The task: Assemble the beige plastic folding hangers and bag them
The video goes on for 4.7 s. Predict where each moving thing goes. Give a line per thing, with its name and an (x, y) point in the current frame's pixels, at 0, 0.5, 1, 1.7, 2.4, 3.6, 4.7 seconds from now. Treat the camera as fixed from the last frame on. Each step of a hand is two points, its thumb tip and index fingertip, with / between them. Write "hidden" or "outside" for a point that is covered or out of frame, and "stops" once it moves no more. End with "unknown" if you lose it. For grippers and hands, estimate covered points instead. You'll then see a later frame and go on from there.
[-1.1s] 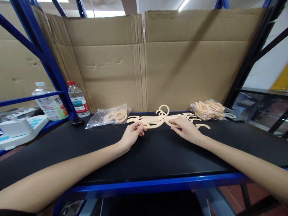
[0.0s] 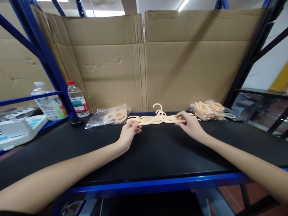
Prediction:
beige folding hanger: (159, 117) (158, 124) (160, 137) (163, 139) (161, 140) (157, 140) (152, 138)
left hand: (139, 122)/(140, 123) (143, 120)/(141, 122) (156, 132)/(153, 130) (159, 135)/(157, 131) (160, 134)/(157, 133) (155, 148)/(161, 132) (150, 139)/(154, 133)
right hand: (177, 122)/(176, 118) (177, 122)/(174, 114) (167, 137)/(167, 137) (164, 136)/(168, 142) (166, 132)/(162, 131) (165, 144)/(158, 138) (165, 144)/(156, 139)

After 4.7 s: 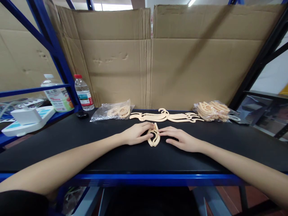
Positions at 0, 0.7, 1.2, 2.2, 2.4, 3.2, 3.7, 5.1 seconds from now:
beige folding hanger: (167, 118) (167, 118) (167, 117) (168, 117) (169, 115) (168, 109) (166, 109) (160, 113)
left hand: (152, 136)/(156, 130) (142, 123)/(139, 127) (140, 127)/(136, 130) (141, 126)/(139, 129) (138, 126)/(141, 127) (147, 124)/(146, 111) (145, 121)/(148, 109) (138, 115)/(138, 116)
right hand: (167, 141)/(157, 136) (185, 117)/(182, 117) (194, 115)/(191, 116) (182, 121)/(182, 122) (184, 118)/(185, 119) (182, 116)/(179, 116) (180, 118)/(178, 117) (182, 117)/(180, 116)

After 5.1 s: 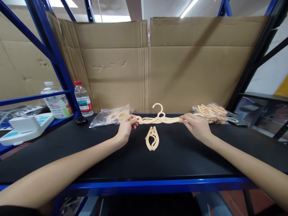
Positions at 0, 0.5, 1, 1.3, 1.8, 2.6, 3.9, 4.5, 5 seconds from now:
beige folding hanger: (160, 118) (159, 124) (160, 130) (164, 139) (162, 137) (164, 136) (162, 137) (162, 140) (161, 140)
left hand: (137, 120)/(138, 120) (139, 121)/(139, 121) (141, 120)/(139, 121) (151, 124)/(149, 123) (156, 129)/(154, 124) (160, 132)/(158, 131) (158, 131)/(159, 129) (160, 132)/(158, 129) (160, 132)/(156, 132)
right hand: (181, 120)/(179, 120) (182, 121)/(177, 121) (179, 124)/(176, 119) (177, 126)/(173, 117) (169, 138)/(162, 135) (168, 139)/(161, 135) (169, 139)/(167, 143) (168, 142)/(164, 144) (167, 144)/(167, 141)

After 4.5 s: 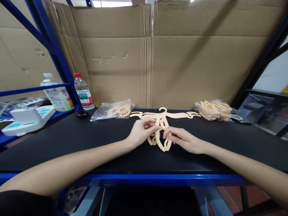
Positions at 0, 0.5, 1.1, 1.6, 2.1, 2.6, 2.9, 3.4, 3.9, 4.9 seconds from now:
beige folding hanger: (152, 139) (152, 139) (154, 134) (153, 133) (152, 132) (151, 130) stops
beige folding hanger: (163, 135) (162, 135) (168, 132) (166, 134) (165, 133) (163, 131) stops
beige folding hanger: (165, 114) (165, 114) (165, 114) (165, 114) (165, 114) (165, 114) (165, 114) (165, 114) (165, 114) (171, 107)
left hand: (162, 127)/(159, 124) (161, 127)/(157, 127) (154, 133)/(158, 129) (154, 145)/(161, 138) (152, 143)/(159, 137) (151, 140)/(157, 134) (152, 135)/(156, 130) (138, 122)/(139, 124) stops
right hand: (169, 137)/(165, 139) (168, 139)/(168, 135) (170, 132)/(169, 130) (170, 136)/(167, 133) (170, 145)/(161, 137) (168, 140)/(159, 134) (170, 136)/(162, 130) (191, 114)/(188, 114) (184, 119)/(180, 118) (185, 114)/(186, 115)

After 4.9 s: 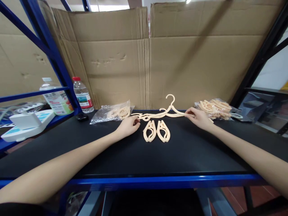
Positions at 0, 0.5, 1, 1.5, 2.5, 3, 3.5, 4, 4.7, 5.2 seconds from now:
beige folding hanger: (171, 107) (169, 107) (164, 111) (162, 112) (161, 113) (161, 113) (160, 112) (165, 134) (163, 129) (162, 133)
left hand: (139, 124)/(140, 123) (143, 121)/(140, 110) (146, 125)/(147, 111) (144, 122)/(148, 116) (142, 121)/(146, 117) (143, 121)/(145, 117) (143, 120)/(145, 116) (151, 120)/(149, 115) (156, 127)/(154, 120) (158, 129)/(157, 123)
right hand: (185, 115)/(186, 115) (183, 117)/(184, 116) (181, 119)/(180, 118) (180, 120)/(176, 119) (183, 116)/(183, 115) (183, 116)/(180, 115) (180, 120)/(178, 114) (183, 113)/(185, 115) (173, 135)/(163, 126) (173, 142)/(162, 132)

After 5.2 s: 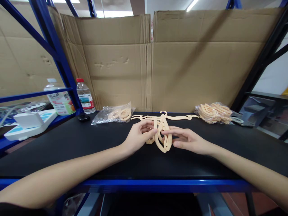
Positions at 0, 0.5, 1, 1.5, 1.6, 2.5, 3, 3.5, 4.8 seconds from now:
beige folding hanger: (150, 140) (150, 140) (150, 140) (150, 140) (150, 140) (150, 130) (148, 127) stops
beige folding hanger: (164, 134) (164, 134) (164, 134) (164, 134) (164, 134) (162, 131) (159, 128) stops
beige folding hanger: (163, 136) (163, 134) (162, 137) (179, 130) (179, 131) (172, 129) (169, 125) (171, 128) (171, 128)
beige folding hanger: (166, 117) (166, 117) (166, 117) (166, 117) (166, 117) (166, 117) (166, 117) (166, 116) (171, 103)
left hand: (159, 131)/(158, 125) (158, 130)/(157, 124) (160, 132)/(157, 124) (152, 128)/(152, 122) (152, 130)/(154, 126) (163, 161)/(166, 139) (159, 152)/(162, 134) (143, 122)/(144, 121) (140, 120)/(141, 118)
right hand: (174, 145)/(162, 134) (173, 141)/(165, 138) (172, 146)/(160, 136) (177, 126)/(174, 128) (176, 127)/(175, 130) (168, 152)/(163, 130) (159, 143)/(159, 125) (185, 119)/(181, 116) (184, 113)/(184, 112)

